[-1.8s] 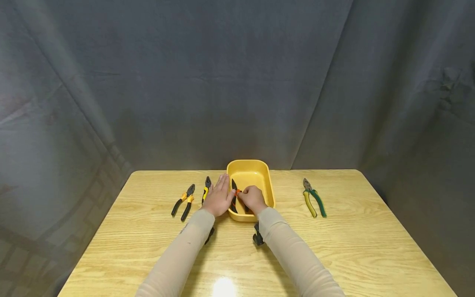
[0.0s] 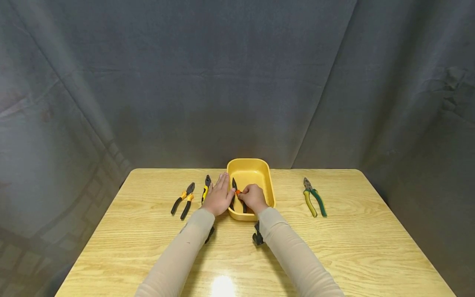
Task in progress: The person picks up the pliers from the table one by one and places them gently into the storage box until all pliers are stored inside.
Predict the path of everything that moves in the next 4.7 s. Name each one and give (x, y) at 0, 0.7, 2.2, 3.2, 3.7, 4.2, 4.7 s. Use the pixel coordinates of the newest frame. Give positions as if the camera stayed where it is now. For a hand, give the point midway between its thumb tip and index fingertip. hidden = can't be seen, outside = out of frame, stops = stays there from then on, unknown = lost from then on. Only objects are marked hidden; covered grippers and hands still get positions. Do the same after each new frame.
right hand: (242, 198) (245, 195) (251, 178) (260, 180) (263, 185) (266, 190) (269, 194)

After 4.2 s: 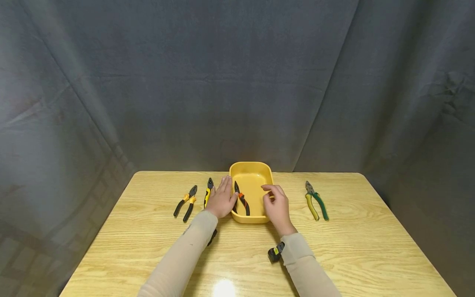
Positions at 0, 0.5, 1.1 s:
right hand: (267, 192) (271, 196) (289, 196)

